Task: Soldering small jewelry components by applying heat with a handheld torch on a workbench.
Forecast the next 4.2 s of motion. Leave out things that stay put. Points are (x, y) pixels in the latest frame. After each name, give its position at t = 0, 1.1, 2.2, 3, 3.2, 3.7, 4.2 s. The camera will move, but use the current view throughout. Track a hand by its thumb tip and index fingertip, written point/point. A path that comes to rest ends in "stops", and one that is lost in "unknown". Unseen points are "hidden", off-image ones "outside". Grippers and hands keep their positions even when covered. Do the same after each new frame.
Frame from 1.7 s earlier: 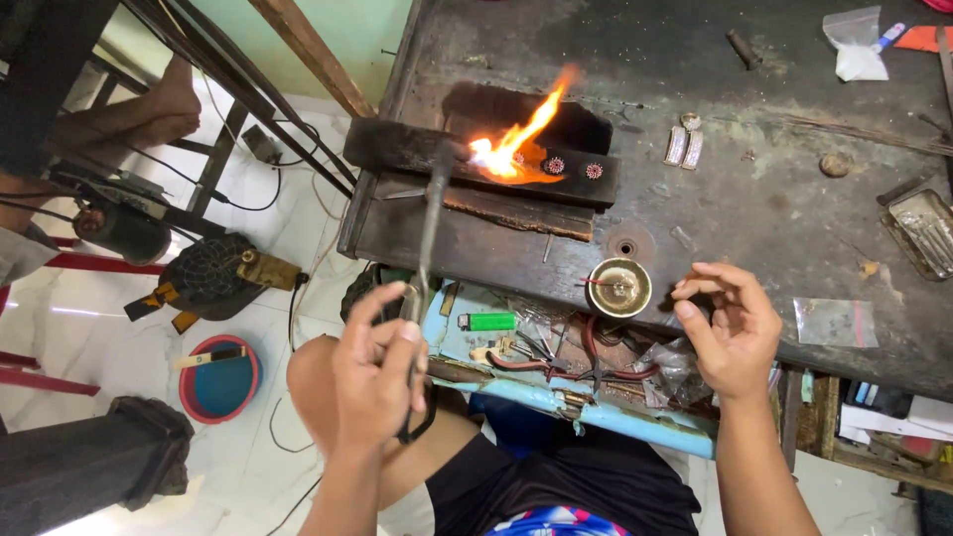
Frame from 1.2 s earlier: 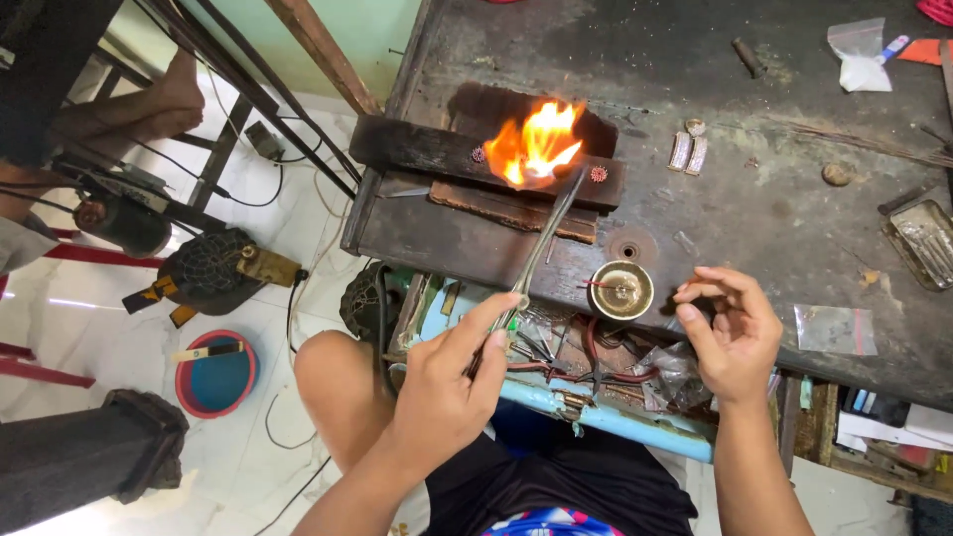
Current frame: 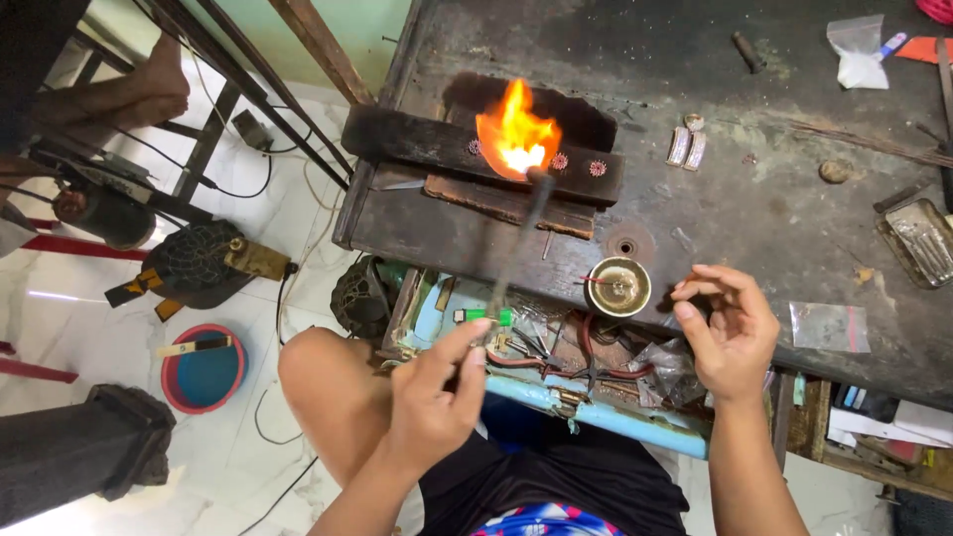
handheld gas torch: (499, 290) (535, 300) (474, 298) (426, 277) (403, 265) (379, 234) (467, 236)
left hand: (478, 356)/(484, 324) (505, 364)/(523, 337) (463, 352)/(459, 321) (418, 329)/(409, 296) (398, 310)/(385, 273) (368, 268)/(364, 228) (438, 286)/(453, 237)

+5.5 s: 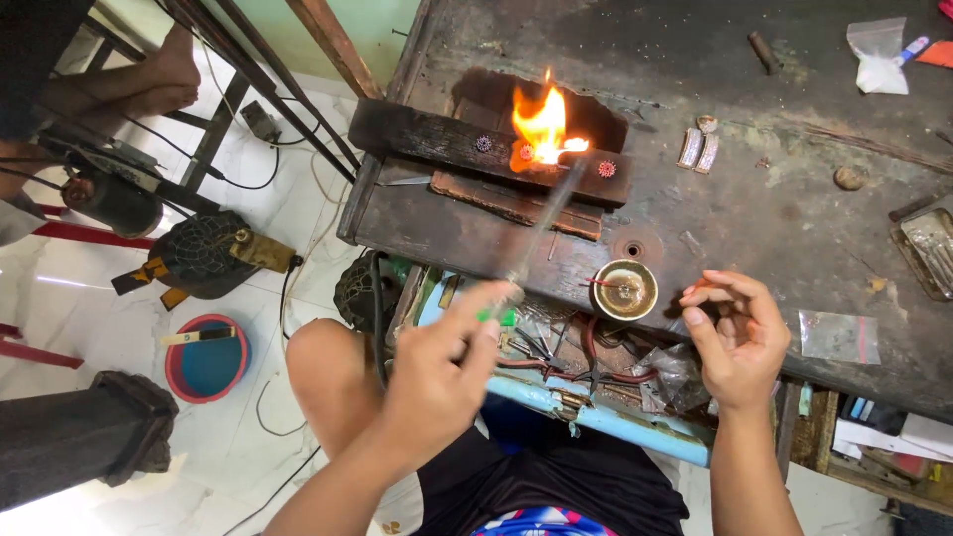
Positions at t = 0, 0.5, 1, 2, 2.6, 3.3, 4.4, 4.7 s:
handheld gas torch: (520, 271) (414, 226) (426, 270) (483, 283) (483, 276) (499, 273) (504, 278) (498, 267)
left hand: (494, 329)/(513, 306) (399, 267)/(396, 225) (415, 316)/(411, 279) (463, 345)/(463, 303) (463, 333)/(463, 294) (479, 326)/(485, 286) (485, 332)/(488, 291) (480, 320)/(484, 276)
right hand: (693, 306)/(708, 278) (693, 305)/(708, 276) (690, 305)/(708, 275) (403, 476)/(403, 413) (411, 467)/(409, 417) (434, 470)/(429, 411) (442, 476)/(437, 402) (501, 487)/(487, 382)

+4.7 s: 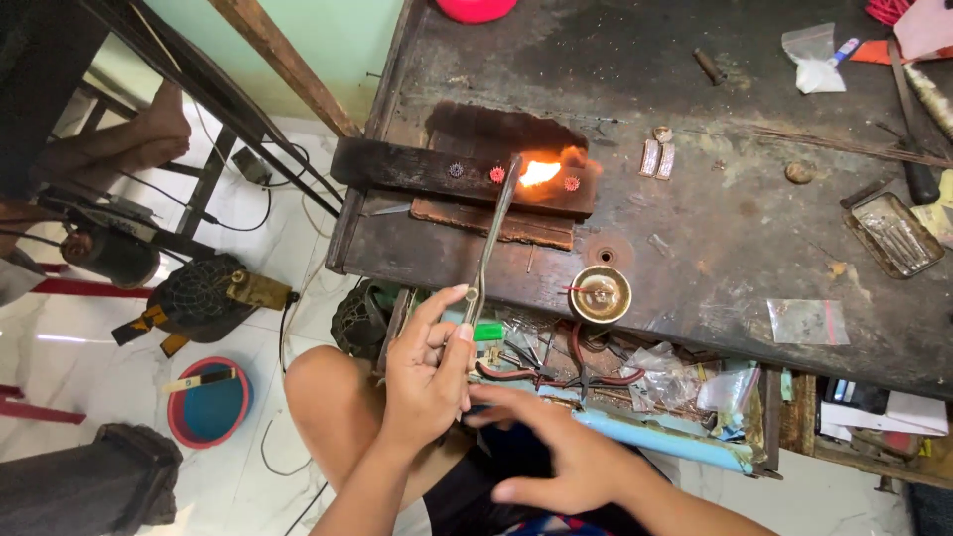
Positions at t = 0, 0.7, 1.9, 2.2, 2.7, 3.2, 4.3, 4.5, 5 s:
handheld gas torch: (478, 280) (499, 281) (486, 289) (493, 279) (492, 264) (463, 274) (479, 281) (494, 282) (501, 288)
left hand: (465, 331)/(466, 290) (478, 330)/(488, 290) (466, 340)/(475, 300) (470, 332)/(483, 293) (466, 312)/(483, 270) (444, 325)/(449, 279) (455, 335)/(472, 294) (468, 337)/(486, 298) (478, 337)/(494, 298)
right hand: (496, 490)/(476, 390) (658, 300)/(673, 276) (657, 301)/(669, 279) (653, 300)/(667, 278) (647, 298)/(663, 277) (646, 298)/(661, 278) (645, 299)/(661, 278) (645, 299)/(661, 278) (654, 302)/(664, 280)

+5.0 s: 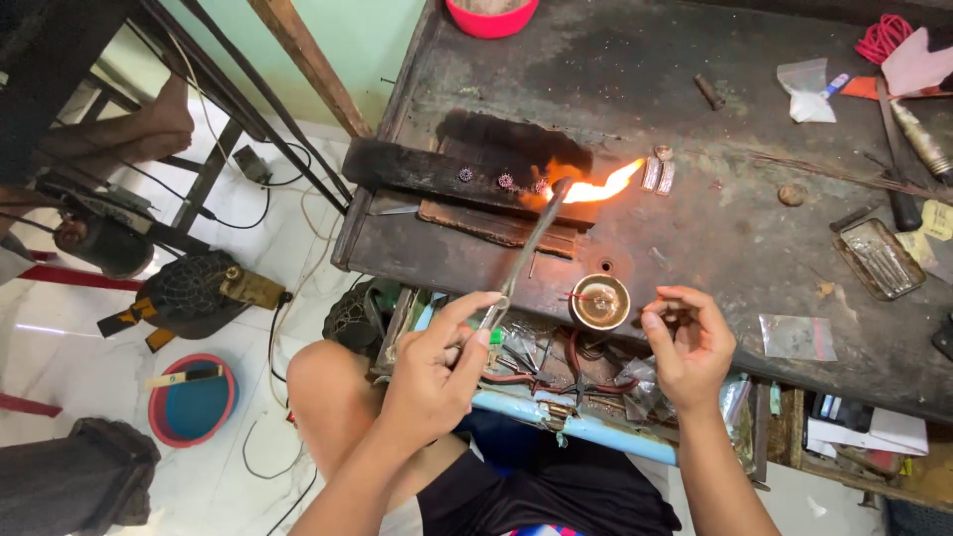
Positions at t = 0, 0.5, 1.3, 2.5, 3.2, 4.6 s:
handheld gas torch: (508, 289) (453, 252) (546, 310) (468, 250) (548, 317) (440, 281)
left hand: (483, 335)/(500, 299) (432, 290)/(437, 247) (513, 367)/(535, 333) (445, 299)/(454, 254) (514, 377)/(536, 342) (424, 324)/(419, 284)

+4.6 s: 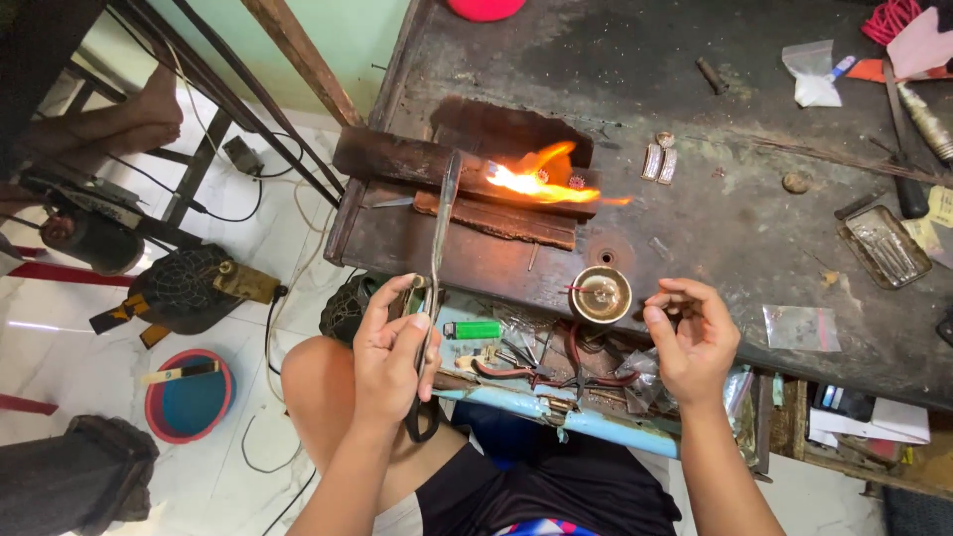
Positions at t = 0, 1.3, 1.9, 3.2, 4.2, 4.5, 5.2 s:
handheld gas torch: (435, 274) (445, 235) (551, 285) (465, 226) (526, 310) (551, 303) (507, 269)
left hand: (419, 318)/(413, 278) (423, 275)/(428, 226) (517, 347)/(545, 303) (435, 274)/(450, 221) (503, 363)/(516, 326) (527, 354)/(547, 319) (481, 320)/(493, 280)

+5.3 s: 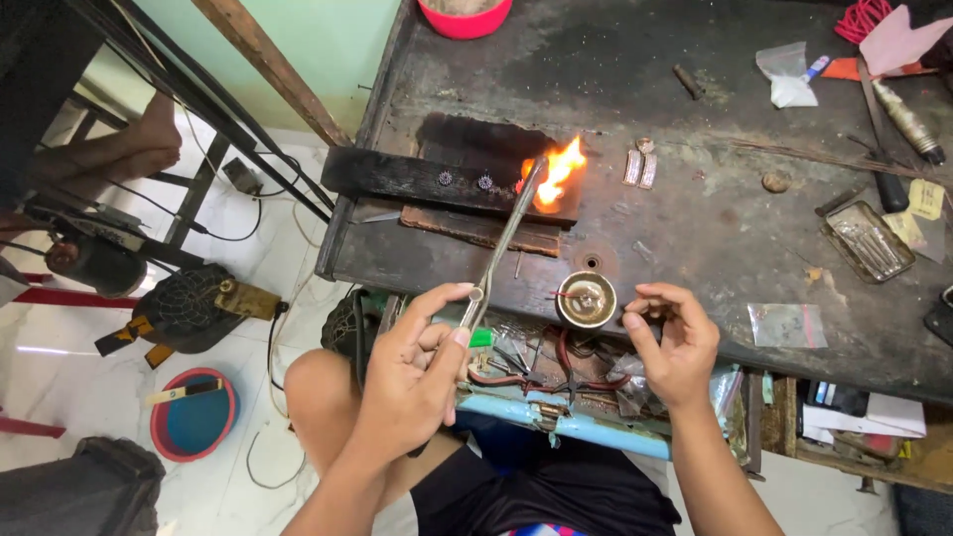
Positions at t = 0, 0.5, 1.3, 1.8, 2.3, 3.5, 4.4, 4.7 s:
handheld gas torch: (484, 283) (509, 273) (508, 279) (490, 267) (493, 283) (511, 291) stops
left hand: (460, 333)/(474, 292) (484, 326)/(497, 286) (481, 328)/(495, 284) (465, 316)/(480, 279) (471, 332)/(483, 298) (489, 338)/(500, 300) stops
right hand: (631, 312)/(641, 290) (629, 314)/(638, 290) (397, 485)/(381, 425) (372, 463)/(347, 415) (396, 485)/(392, 448) (440, 482)/(428, 435) (660, 275)/(668, 264) (656, 278)/(662, 278)

